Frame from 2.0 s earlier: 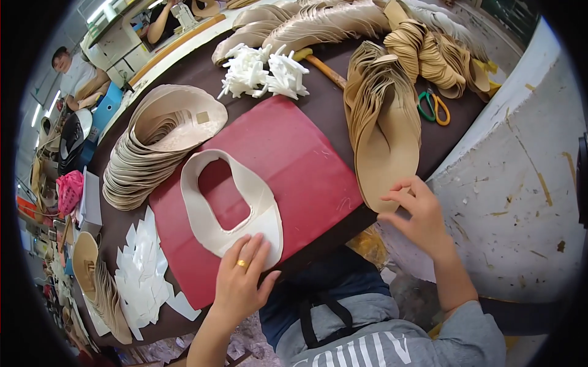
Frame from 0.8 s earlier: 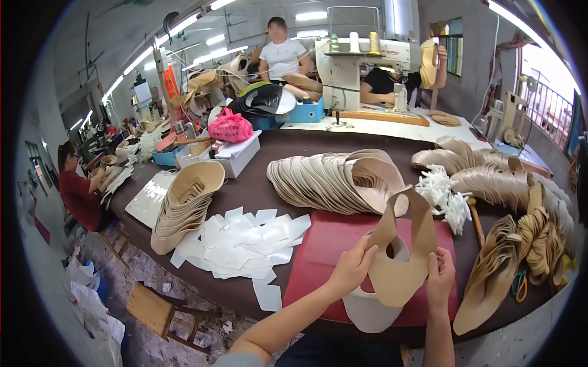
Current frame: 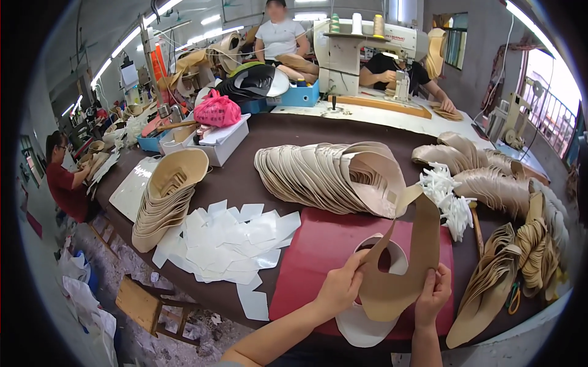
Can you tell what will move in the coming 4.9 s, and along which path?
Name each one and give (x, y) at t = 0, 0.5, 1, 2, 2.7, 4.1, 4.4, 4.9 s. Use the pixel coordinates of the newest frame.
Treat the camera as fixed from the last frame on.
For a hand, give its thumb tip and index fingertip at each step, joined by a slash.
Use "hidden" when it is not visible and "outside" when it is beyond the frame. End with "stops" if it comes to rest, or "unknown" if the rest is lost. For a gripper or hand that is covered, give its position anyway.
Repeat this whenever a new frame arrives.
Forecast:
beige shoe upper with white backing: (366, 327) (366, 327) (366, 327) (366, 327) (358, 257) (357, 261) (358, 262) (370, 245)
tan shoe lining: (397, 277) (400, 272) (388, 266) (375, 292) (377, 292) (368, 281) (369, 274) (380, 260)
left hand: (364, 270)/(367, 250) (370, 262)/(374, 243) (377, 270)/(372, 242) (360, 299)/(358, 272) (357, 300)/(355, 272) (382, 311)/(389, 295) (386, 300)/(393, 285) (392, 295)/(394, 284)
right hand: (431, 270)/(430, 265) (433, 267)/(434, 260) (415, 270)/(423, 247) (393, 299)/(398, 285) (396, 300)/(400, 286) (410, 271)/(407, 265) (406, 275)/(405, 268) (415, 271)/(415, 269)

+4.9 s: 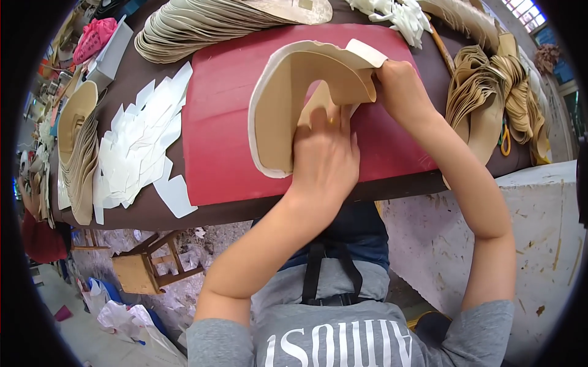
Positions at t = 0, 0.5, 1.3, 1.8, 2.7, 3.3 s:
beige shoe upper with white backing: (276, 64) (303, 60) (308, 22) (407, 53) (331, 25) (216, 69)
tan shoe lining: (303, 83) (339, 49) (343, 30) (397, 77) (377, 61) (301, 77)
left hand: (346, 134)/(342, 112) (344, 118)/(338, 94) (360, 91)/(361, 75) (357, 105)/(354, 95) (255, 125)/(253, 118) (238, 144)/(240, 123)
right hand: (372, 86)/(372, 83) (380, 68)/(380, 64) (388, 62)/(393, 60) (388, 88)/(395, 85) (362, 134)/(348, 104) (305, 145)/(286, 122)

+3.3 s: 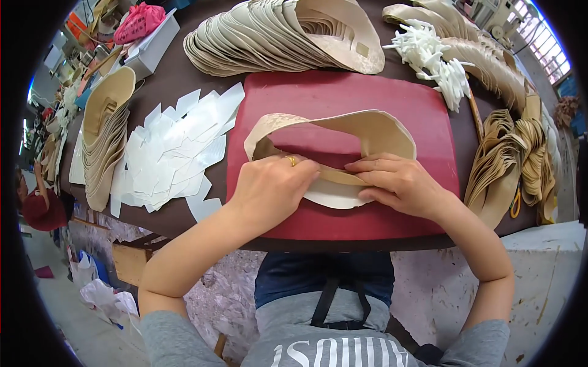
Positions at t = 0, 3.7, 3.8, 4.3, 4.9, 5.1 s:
beige shoe upper with white backing: (317, 124) (270, 242) (250, 225) outside (472, 241) (367, 89)
tan shoe lining: (372, 139) (403, 273) (406, 277) (450, 365) (481, 250) (372, 99)
left hand: (305, 184)/(311, 166) (344, 293)/(346, 251) (335, 292)/(336, 251) (255, 267)/(262, 246) (321, 287)/(329, 270) (299, 239)/(306, 219)
right hand: (363, 198)/(352, 176) (382, 261)/(393, 228) (380, 294)/(386, 254) (361, 318)/(360, 279) (391, 284)/(393, 277) (374, 234)/(375, 224)

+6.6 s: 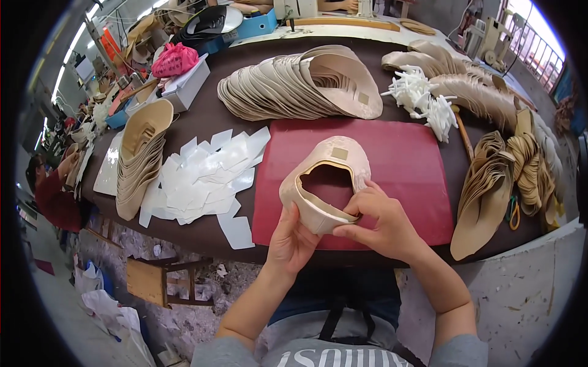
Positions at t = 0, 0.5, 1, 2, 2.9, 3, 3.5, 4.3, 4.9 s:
beige shoe upper with white backing: (327, 165) (317, 173) (143, 126) (149, 129) stops
tan shoe lining: (323, 179) (304, 254) (145, 124) (152, 125) stops
beige shoe upper with white backing: (340, 81) (340, 81) (340, 81) (358, 46) (348, 177) (348, 177) (348, 177) (335, 160) (352, 129)
white heel stiffener sheet: hidden hidden hidden hidden (210, 168) (204, 167) (195, 162) (343, 167) (373, 131)
left hand: (291, 205)/(302, 185) (240, 221)/(264, 212) (135, 146)/(134, 148) (310, 107)/(320, 84) (192, 171)/(192, 161) (189, 167)/(192, 161) (173, 156)/(188, 160) (315, 187)/(320, 161) (347, 157)/(356, 136)
right hand: (341, 233)/(348, 222) (291, 279)/(297, 270) (305, 244)/(302, 232) (386, 47)/(383, 45) (221, 157)/(217, 152) (217, 158)/(215, 153) (222, 154)/(210, 148) (346, 180)/(341, 182) (370, 155)/(390, 133)

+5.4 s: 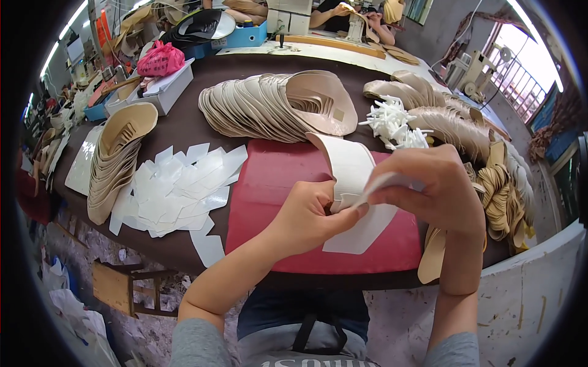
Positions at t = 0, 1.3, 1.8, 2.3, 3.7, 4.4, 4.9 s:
beige shoe upper with white backing: (347, 170) (332, 178) (341, 202) (360, 178) (378, 144) (378, 144) (351, 190)
white heel stiffener sheet: (369, 206) (372, 206) (342, 221) (362, 187) (394, 152) (394, 152) (343, 215)
small white foam strip: hidden hidden hidden hidden hidden (456, 99) (464, 126)
left hand: (359, 212)/(359, 210) (352, 190)/(354, 174) (335, 207)/(336, 196) (348, 254)/(355, 262) (352, 215)/(362, 208) (425, 123)/(423, 115) (312, 202)/(333, 184)
right hand: (378, 202)/(379, 179) (388, 190)/(390, 185) (375, 201)/(368, 206) (392, 186)/(386, 178) (448, 118)/(448, 116) (456, 103)/(452, 101) (467, 131)/(460, 114)

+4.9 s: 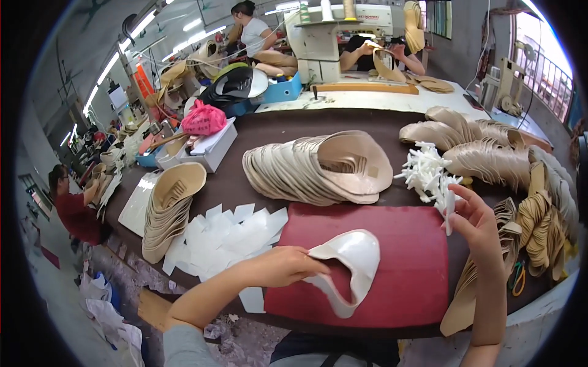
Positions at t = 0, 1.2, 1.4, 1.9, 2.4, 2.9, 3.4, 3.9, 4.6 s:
beige shoe upper with white backing: (349, 266) (369, 254) (371, 255) (363, 259) (348, 260) (345, 263) (349, 260) (335, 258) (389, 263)
white heel stiffener sheet: (329, 292) (364, 270) (366, 271) (361, 275) (339, 280) (338, 286) (345, 275) (333, 264) hidden
small white foam strip: (449, 211) (370, 250) (372, 251) (370, 255) (356, 255) (354, 255) (354, 256) hidden hidden
left hand: (312, 279)/(329, 266) (359, 262)/(366, 249) (361, 260)/(368, 249) (354, 267)/(363, 251) (338, 269)/(342, 256) unknown
right hand: (451, 217)/(447, 198) (377, 253)/(383, 245) (380, 254)/(386, 245) (390, 252)/(396, 244) (363, 265)/(362, 260) (354, 266)/(350, 263) (368, 257)/(368, 248) (385, 253)/(390, 243) (438, 305)/(450, 295)

